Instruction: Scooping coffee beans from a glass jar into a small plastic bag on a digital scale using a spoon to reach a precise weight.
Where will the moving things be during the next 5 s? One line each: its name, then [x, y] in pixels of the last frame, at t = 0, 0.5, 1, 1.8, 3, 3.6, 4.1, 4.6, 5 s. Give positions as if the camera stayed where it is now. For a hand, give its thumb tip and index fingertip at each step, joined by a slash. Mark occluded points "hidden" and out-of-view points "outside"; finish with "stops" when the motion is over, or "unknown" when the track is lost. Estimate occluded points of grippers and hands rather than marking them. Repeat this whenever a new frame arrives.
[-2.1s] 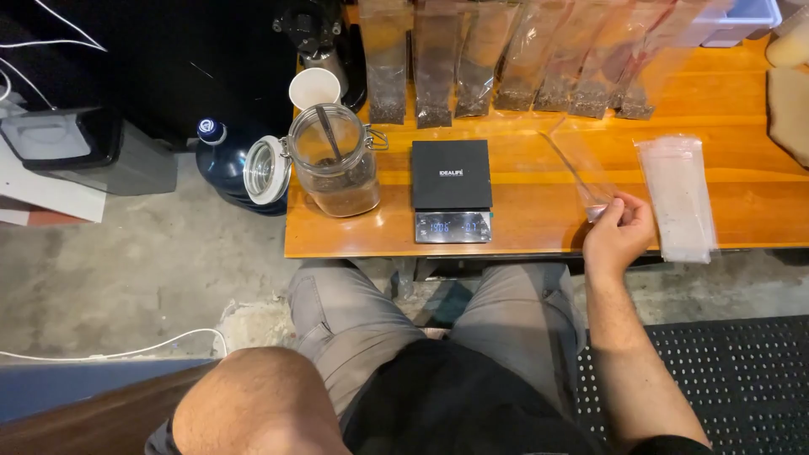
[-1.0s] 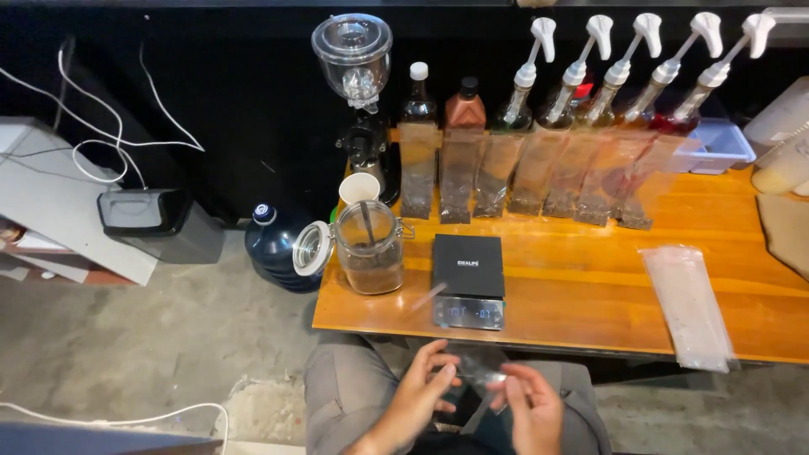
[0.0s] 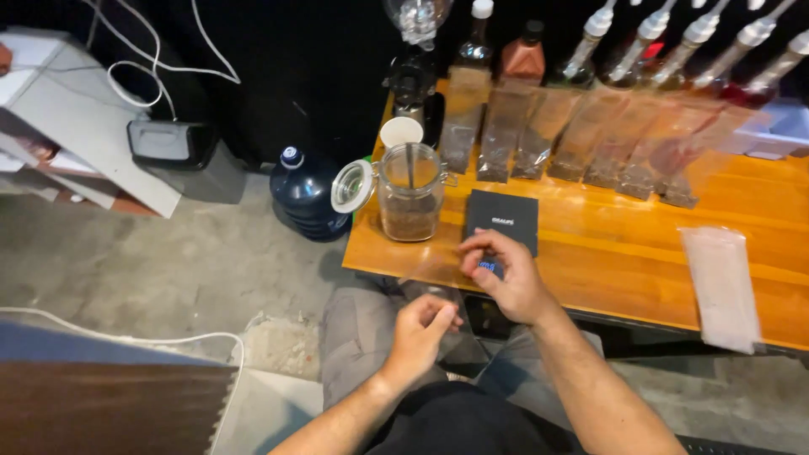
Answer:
small clear plastic bag: [445, 326] [430, 313] [380, 292] [412, 300] [415, 312] [418, 307] [417, 290] [385, 282] [373, 283]
long metal spoon: [411, 167] [411, 167] [411, 167] [411, 167] [411, 167] [411, 167] [411, 167] [410, 170] [404, 185]
left hand: [451, 307]/[453, 313] [442, 308]/[435, 276] [368, 268]/[371, 265] [399, 279]/[397, 281] [417, 316]/[425, 283] [384, 322]/[393, 296] [425, 314]/[422, 276] [404, 308]/[399, 287] [396, 312]/[390, 291]
right hand: [473, 270]/[461, 251] [435, 277]/[434, 271] [420, 306]/[410, 298] [437, 334]/[430, 326] [433, 314]/[419, 305] [451, 316]/[425, 293] [442, 287]/[426, 267] [405, 155]/[410, 147] [396, 170]/[407, 188]

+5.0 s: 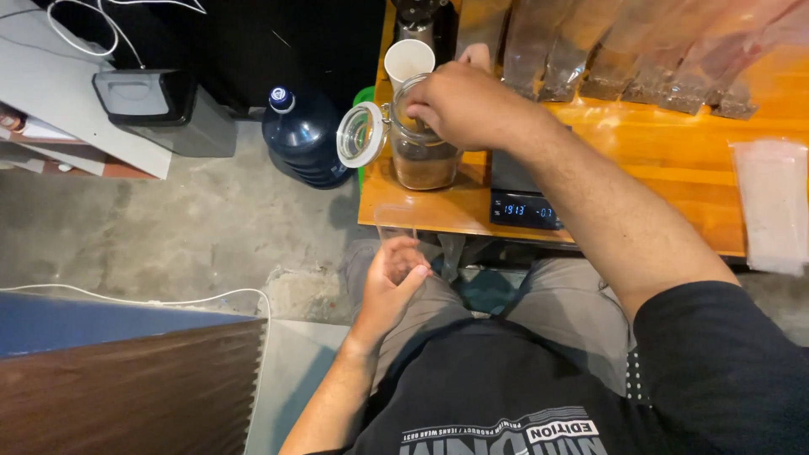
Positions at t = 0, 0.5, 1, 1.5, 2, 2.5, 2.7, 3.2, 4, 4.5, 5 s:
small clear plastic bag: [397, 238] [395, 238] [393, 203] [406, 180] [420, 178] [422, 183] [415, 182] [388, 182] [403, 180] [418, 182] [416, 186]
long metal spoon: [421, 124] [420, 126] [457, 84] [485, 66] [496, 29] [475, 55] [490, 14] [428, 122] [499, 60] [496, 23] [479, 37]
left hand: [425, 266]/[415, 244] [423, 267]/[414, 246] [422, 229]/[420, 208] [423, 187]/[422, 162] [403, 174]/[429, 157] [401, 170]/[419, 158] [395, 173]/[425, 159] [368, 175]/[395, 155] [383, 172]/[414, 155] [401, 173]/[430, 156] [396, 176]/[428, 161]
right hand: [411, 106]/[425, 128] [408, 109]/[422, 132] [492, 39]/[473, 56] [537, 26]/[518, 35] outside outside/[498, 15] outside [423, 104]/[443, 118] [551, 16]/[531, 26] outside outside

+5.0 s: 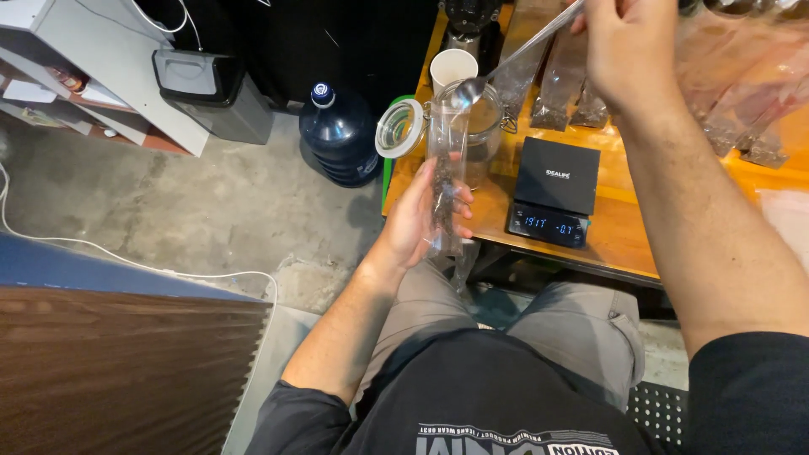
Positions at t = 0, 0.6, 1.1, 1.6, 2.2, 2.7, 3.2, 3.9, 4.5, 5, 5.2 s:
small clear plastic bag: [446, 179] [427, 176] [430, 176] [434, 174] [448, 178] [441, 178] [427, 176] [437, 175] [445, 176] [418, 168] [419, 173]
long metal spoon: [525, 49] [512, 79] [503, 100] [543, 71] [513, 73] [528, 47] [464, 118] [545, 71] [514, 64] [489, 93] [465, 125]
left hand: [429, 166]/[460, 158] [412, 164]/[441, 152] [414, 164]/[445, 153] [418, 162]/[448, 153] [433, 163]/[463, 155] [424, 166]/[457, 158] [409, 163]/[441, 152] [420, 163]/[452, 154] [428, 165]/[461, 156] [408, 175]/[426, 144] [403, 163]/[430, 143]
right hand: outside/[587, 19] [467, 113]/[488, 131] [547, 70]/[523, 75] [603, 32]/[583, 41] [565, 22]/[548, 36] [604, 2]/[596, 24] [463, 92]/[462, 111] [604, 29]/[585, 38] [567, 7]/[553, 24] [521, 47]/[510, 62] [462, 107]/[461, 121]

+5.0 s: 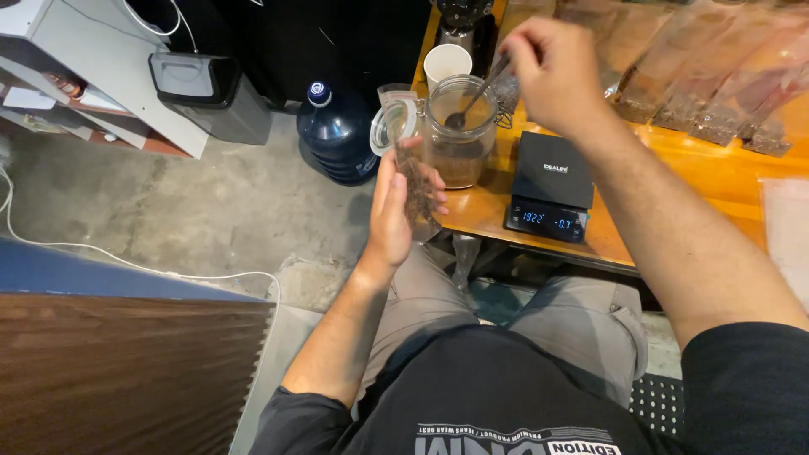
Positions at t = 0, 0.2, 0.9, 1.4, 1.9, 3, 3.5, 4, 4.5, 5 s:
small clear plastic bag: [410, 167] [412, 171] [434, 182] [439, 184] [431, 180] [534, 190] [556, 212] [601, 165] [585, 162] [585, 162]
long metal spoon: [482, 88] [458, 121] [536, 44] [504, 63] [529, 44] [470, 105] stops
left hand: [399, 173]/[418, 141] [395, 161]/[422, 140] [428, 173]/[448, 157] [433, 174]/[455, 160] [424, 173]/[443, 159] [524, 227]/[535, 209] [546, 249]/[548, 221] [437, 286]/[443, 275] [416, 289]/[411, 261] [422, 256]/[411, 237]
right hand: [512, 40]/[502, 56] [454, 103]/[454, 118] outside/[596, 1] [562, 7]/[543, 24] [598, 13]/[579, 9] [572, 170]/[567, 169] [558, 215]/[558, 207] [621, 152]/[610, 150] [696, 188]/[709, 181] [684, 194]/[679, 195]

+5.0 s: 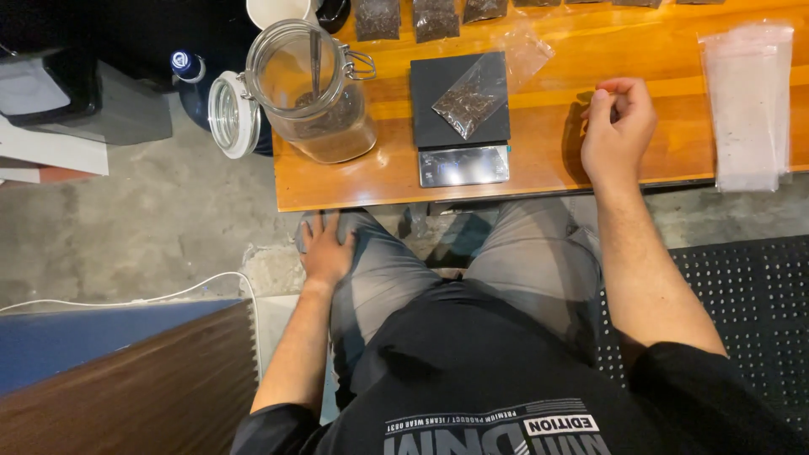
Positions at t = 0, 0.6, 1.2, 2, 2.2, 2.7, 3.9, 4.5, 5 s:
small clear plastic bag: [488, 86] [478, 75] [288, 195] [269, 217] [276, 213] [293, 188] [356, 180] [349, 179] [311, 190]
long metal spoon: [315, 64] [315, 64] [315, 64] [300, 62] [286, 83] [296, 34] [370, 148] [384, 114] outside
left hand: [352, 231]/[337, 211] [300, 260]/[300, 261] [333, 237]/[307, 177] [273, 229]/[295, 231] [290, 226]/[294, 238] [307, 220]/[303, 227] [329, 203]/[367, 196] [313, 201]/[350, 184] [291, 221]/[317, 199]
right hand: [606, 91]/[601, 93] [520, 75]/[517, 38] [293, 229]/[260, 224] [293, 30]/[312, 30] [276, 66]/[291, 75] outside [348, 112]/[356, 130] [372, 33]/[399, 75] outside

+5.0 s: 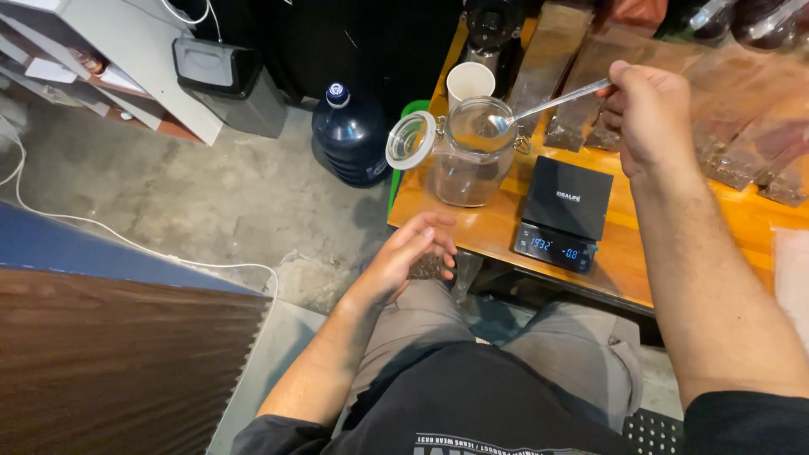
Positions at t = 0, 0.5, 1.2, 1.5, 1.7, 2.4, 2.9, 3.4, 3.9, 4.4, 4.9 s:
small clear plastic bag: [440, 217] [385, 190] [566, 262] [607, 212] [590, 192] [597, 193] [597, 193] [596, 191] [464, 230] [403, 229] [410, 224]
long metal spoon: [552, 102] [483, 132] [483, 132] [483, 132] [483, 132] [483, 132] [483, 132] [483, 132] [483, 132] [480, 134] [501, 127]
left hand: [433, 231]/[453, 224] [386, 206]/[413, 202] [552, 288]/[556, 267] [502, 292]/[509, 275] [442, 298]/[442, 282] [427, 305]/[432, 282] [427, 303]/[433, 281] [446, 289]/[445, 282] [480, 248]/[478, 213] [414, 240]/[421, 246] [424, 233]/[419, 244]
right hand: [613, 66]/[607, 94] [539, 87]/[521, 101] [572, 259]/[561, 257] [632, 201]/[616, 204] [639, 194]/[634, 187] [682, 228]/[676, 224] [676, 231]/[675, 223] [640, 198]/[638, 181] [498, 246]/[477, 230] [488, 112]/[506, 109] [524, 89]/[526, 97]

